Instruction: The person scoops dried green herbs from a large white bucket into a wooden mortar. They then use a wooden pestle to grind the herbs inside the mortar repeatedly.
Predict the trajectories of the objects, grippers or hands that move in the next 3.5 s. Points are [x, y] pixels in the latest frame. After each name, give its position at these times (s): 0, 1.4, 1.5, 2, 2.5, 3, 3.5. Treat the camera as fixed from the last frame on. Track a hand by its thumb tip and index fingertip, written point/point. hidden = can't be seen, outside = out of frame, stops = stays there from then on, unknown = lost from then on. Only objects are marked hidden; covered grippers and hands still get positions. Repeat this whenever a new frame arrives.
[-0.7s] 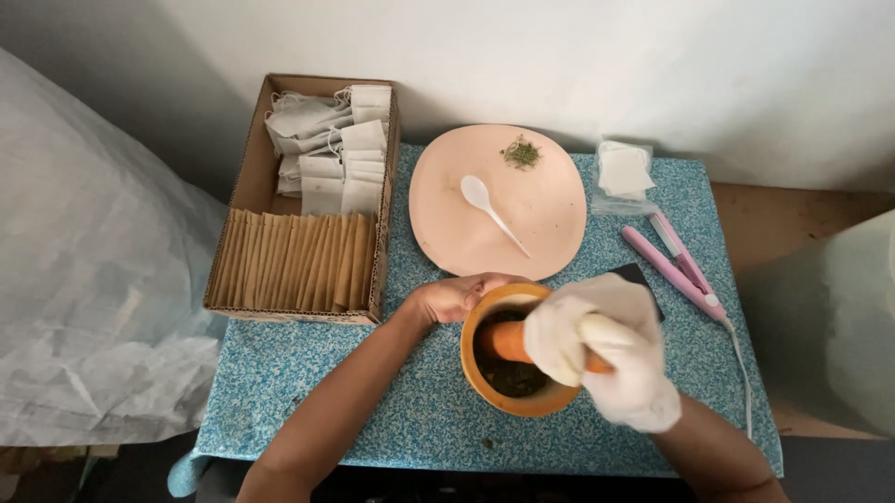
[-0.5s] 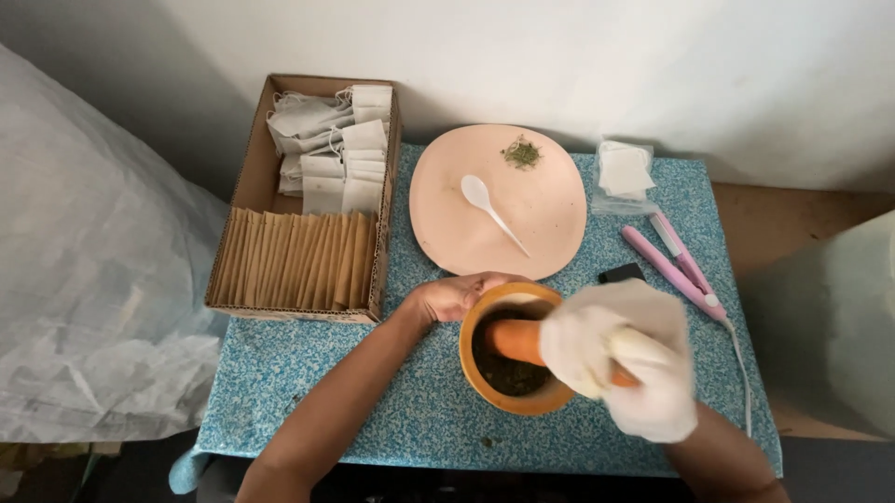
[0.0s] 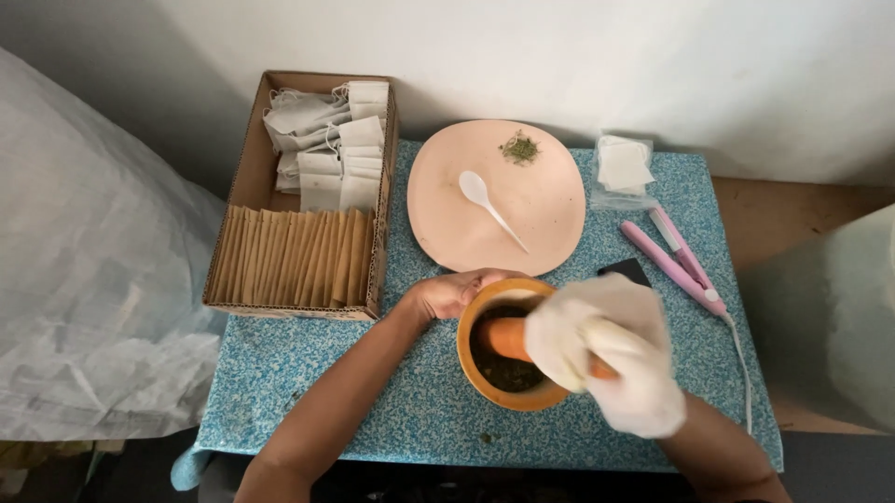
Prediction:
right hand: [638, 364]/[623, 366] [600, 320]/[587, 376] [685, 338]/[631, 376] [577, 315]/[587, 374] [606, 327]/[608, 377] [558, 362]/[598, 376] [537, 335]/[557, 382]

